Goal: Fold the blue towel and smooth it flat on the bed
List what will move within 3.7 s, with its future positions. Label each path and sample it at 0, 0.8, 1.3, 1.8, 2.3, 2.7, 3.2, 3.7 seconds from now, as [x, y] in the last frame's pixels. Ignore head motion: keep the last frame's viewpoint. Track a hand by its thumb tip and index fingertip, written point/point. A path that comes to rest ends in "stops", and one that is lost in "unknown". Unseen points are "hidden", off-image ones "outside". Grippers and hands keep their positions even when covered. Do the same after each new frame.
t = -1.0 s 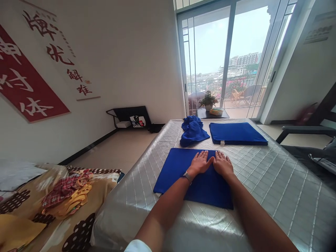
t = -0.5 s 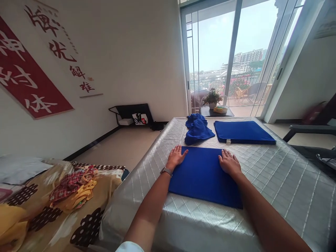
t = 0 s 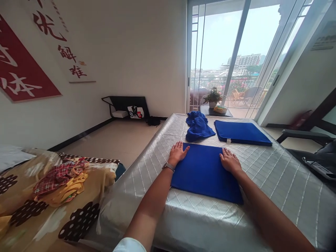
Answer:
left hand: [189, 146]/[182, 142] [201, 150]/[195, 142] [207, 161]/[201, 152] [174, 152]/[174, 146] [178, 149]/[184, 154] [173, 146]/[183, 148] [167, 143]/[173, 158] [174, 146]/[178, 156]
right hand: [221, 154]/[223, 149] [221, 162]/[225, 155] stops

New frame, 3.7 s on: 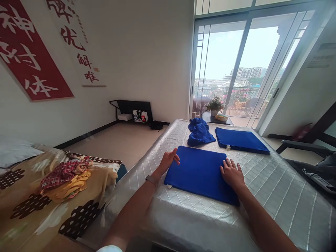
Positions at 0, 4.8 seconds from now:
left hand: [177, 149]/[180, 159] [256, 200]/[251, 197]
right hand: [222, 167]/[224, 161] [228, 201]/[221, 188]

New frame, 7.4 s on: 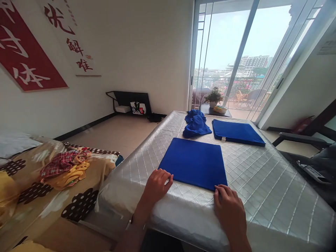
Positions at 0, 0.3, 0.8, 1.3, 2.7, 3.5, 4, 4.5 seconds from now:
left hand: [173, 176]/[172, 181] [209, 189]/[210, 182] [179, 179]/[179, 179] [163, 174]/[165, 179] [198, 170]/[195, 159] [175, 164]/[170, 154] [224, 164]/[219, 154] [182, 152]/[175, 146]
right hand: [217, 191]/[216, 188] [218, 191]/[216, 188] [218, 191]/[216, 187] [217, 191]/[216, 188] [213, 175]/[217, 166] [213, 159]/[217, 153] [217, 162]/[217, 155] [214, 159]/[218, 154]

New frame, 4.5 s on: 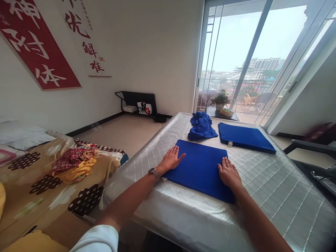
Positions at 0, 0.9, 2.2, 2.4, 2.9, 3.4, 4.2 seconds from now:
folded blue towel: [199, 169] [200, 169] [202, 176] [202, 170] [201, 170] [201, 170] [196, 169]
left hand: [186, 154]/[180, 148] [182, 153]/[176, 147] [190, 143]/[183, 136] [191, 144]/[183, 137] [191, 144]/[184, 137] [191, 144]/[184, 138] [237, 150]/[228, 143]
right hand: [220, 165]/[224, 159] [217, 154]/[221, 149] stops

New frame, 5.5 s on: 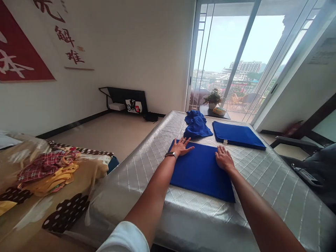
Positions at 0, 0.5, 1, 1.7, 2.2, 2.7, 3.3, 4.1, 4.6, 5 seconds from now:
left hand: [194, 147]/[191, 138] [193, 146]/[191, 137] [230, 155]/[230, 147] [184, 151]/[183, 148] [212, 169]/[212, 162] [237, 184]/[236, 172] [178, 161]/[181, 157] [237, 196]/[236, 184] [193, 171]/[193, 164] [182, 164]/[183, 157]
right hand: [217, 153]/[218, 147] [214, 158]/[217, 152] [215, 162]/[215, 151] [214, 157]/[217, 151] [216, 170]/[217, 161] [217, 174]/[215, 163] [215, 169]/[217, 161] [219, 191]/[217, 179] [219, 188]/[221, 176] [219, 188]/[221, 176]

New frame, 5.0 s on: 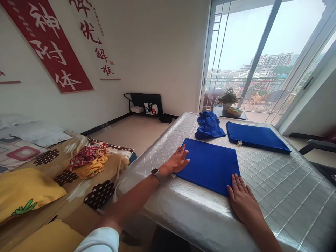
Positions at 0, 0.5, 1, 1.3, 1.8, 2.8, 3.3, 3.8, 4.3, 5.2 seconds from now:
left hand: [192, 161]/[193, 155] [239, 198]/[237, 184] [186, 175]/[187, 161] [189, 171]/[188, 159] [240, 190]/[236, 176] [189, 166]/[185, 158] [228, 190]/[221, 173] [186, 171]/[180, 159] [185, 170]/[179, 160] [212, 168]/[206, 157]
right hand: [229, 188]/[232, 177] [231, 190]/[231, 178] [230, 188]/[233, 177] [230, 189]/[234, 177] [233, 192]/[231, 180] [229, 189]/[232, 178] [230, 188]/[232, 177] [231, 189]/[233, 177] [230, 173]/[232, 164] [228, 168]/[231, 161]

